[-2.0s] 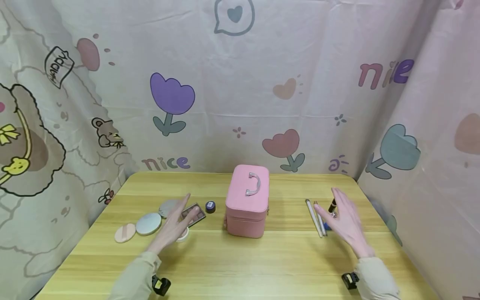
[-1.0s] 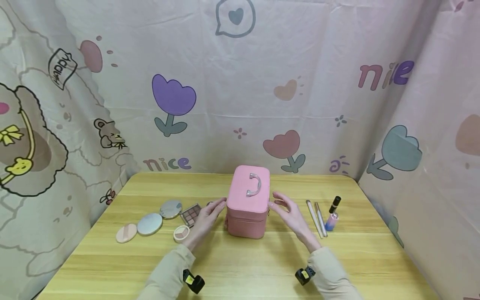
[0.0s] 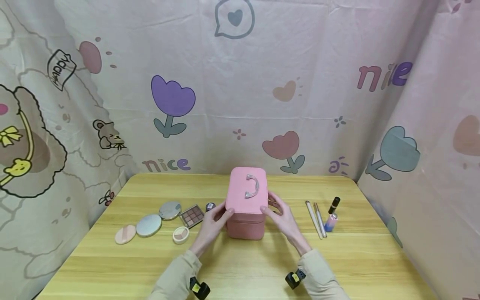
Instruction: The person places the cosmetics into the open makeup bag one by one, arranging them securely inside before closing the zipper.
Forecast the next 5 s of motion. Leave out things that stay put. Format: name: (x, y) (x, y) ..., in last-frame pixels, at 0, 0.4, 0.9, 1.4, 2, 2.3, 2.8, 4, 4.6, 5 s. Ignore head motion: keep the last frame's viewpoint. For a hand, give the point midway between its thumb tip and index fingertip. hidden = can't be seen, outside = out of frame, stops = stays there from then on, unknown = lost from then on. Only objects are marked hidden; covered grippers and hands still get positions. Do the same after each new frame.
pink makeup case: (247, 203) (247, 204) (248, 203) (249, 202) (252, 202) (255, 204) (259, 205) stops
left hand: (225, 206) (226, 207) (226, 204) (227, 198) (241, 192) (253, 194) (232, 200) (226, 211) (201, 208) (185, 212)
right hand: (261, 201) (260, 201) (264, 201) (268, 200) (274, 197) (279, 195) (290, 192) (296, 189) stops

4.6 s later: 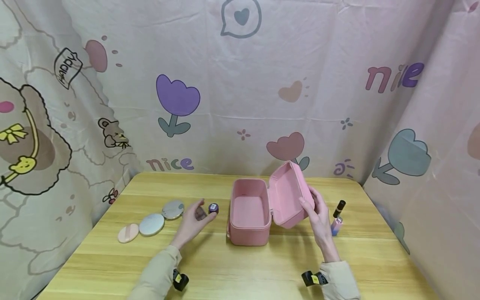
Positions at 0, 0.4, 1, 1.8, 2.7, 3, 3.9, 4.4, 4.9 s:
square eyeshadow palette: (199, 215) (199, 215) (195, 216) (194, 214) (205, 201) (216, 195) (244, 188) (252, 190) (254, 193)
left hand: (204, 209) (188, 212) (187, 216) (187, 216) (198, 202) (209, 196) (239, 190) (247, 192) (248, 193)

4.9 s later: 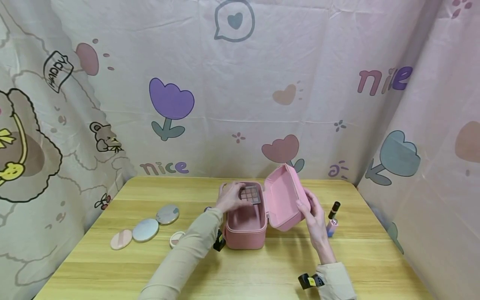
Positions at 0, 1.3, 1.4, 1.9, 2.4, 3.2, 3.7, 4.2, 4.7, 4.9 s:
square eyeshadow palette: (250, 196) (248, 211) stops
round mirrored compact: (167, 214) (167, 214) (167, 214) (167, 214) (167, 214) (167, 214) (169, 214) (170, 211) (174, 204) (179, 200)
left hand: (244, 196) (242, 190) (238, 188) (206, 183) (178, 195) (165, 211) (165, 215) (165, 212) (170, 204) (175, 201)

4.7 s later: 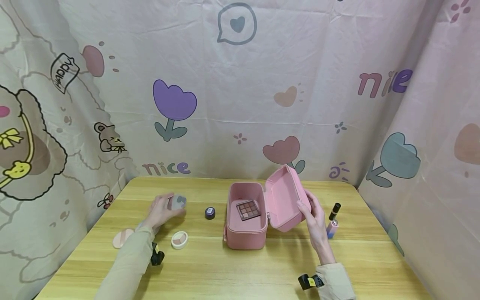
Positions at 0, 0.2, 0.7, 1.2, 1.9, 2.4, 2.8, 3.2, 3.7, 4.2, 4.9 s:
round mirrored compact: (176, 203) (181, 199) (195, 194) (212, 188) (237, 187) (245, 189) (249, 191) (251, 194) (251, 205) stops
left hand: (172, 204) (177, 201) (192, 194) (210, 189) (234, 190) (243, 191) (246, 194) (247, 197) (249, 197) (245, 193) (225, 190)

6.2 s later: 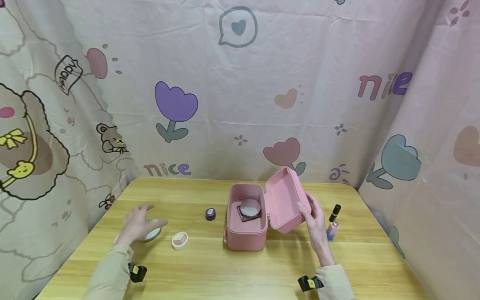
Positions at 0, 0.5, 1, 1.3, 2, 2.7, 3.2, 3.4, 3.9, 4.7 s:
round pale silver-blue compact: (150, 231) (150, 231) (149, 228) (149, 228) (155, 223) (172, 213) (184, 206) (190, 203) (205, 198) (225, 194)
left hand: (153, 215) (143, 225) (142, 230) (143, 230) (150, 226) (168, 215) (181, 208) (186, 205) (203, 200) (222, 195)

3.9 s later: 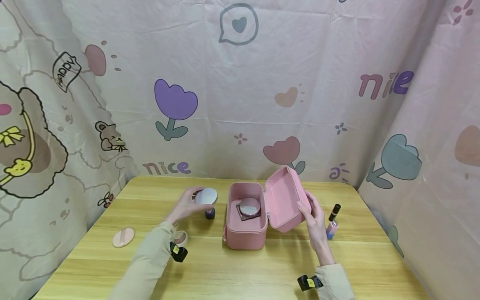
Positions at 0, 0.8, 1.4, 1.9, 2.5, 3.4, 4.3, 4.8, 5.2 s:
round pale silver-blue compact: (205, 197) (224, 193) (241, 193) (248, 194) (251, 196) (251, 205) stops
left hand: (202, 199) (222, 194) (239, 195) (245, 196) (250, 199) (250, 194) (222, 190) (200, 201) (183, 218)

